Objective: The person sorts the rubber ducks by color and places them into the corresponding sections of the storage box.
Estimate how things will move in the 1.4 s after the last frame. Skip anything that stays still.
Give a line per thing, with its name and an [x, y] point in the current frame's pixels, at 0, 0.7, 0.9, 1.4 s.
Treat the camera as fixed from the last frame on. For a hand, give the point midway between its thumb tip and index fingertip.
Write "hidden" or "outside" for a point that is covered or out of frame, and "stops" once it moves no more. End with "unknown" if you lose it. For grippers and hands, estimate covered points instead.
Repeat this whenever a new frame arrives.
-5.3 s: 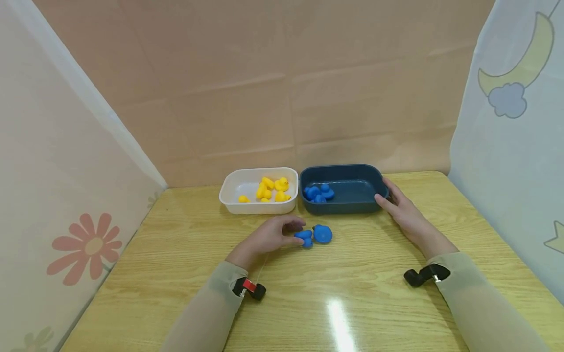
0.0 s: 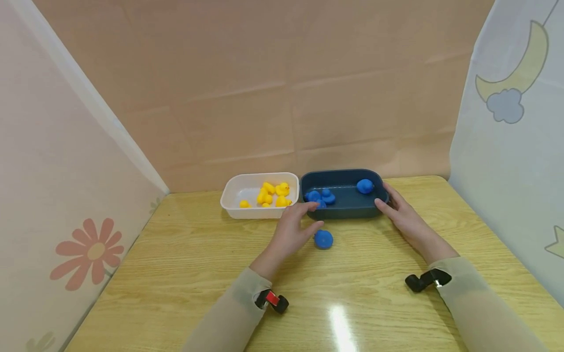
left hand: [326, 215] [336, 233] [335, 237] [332, 240]

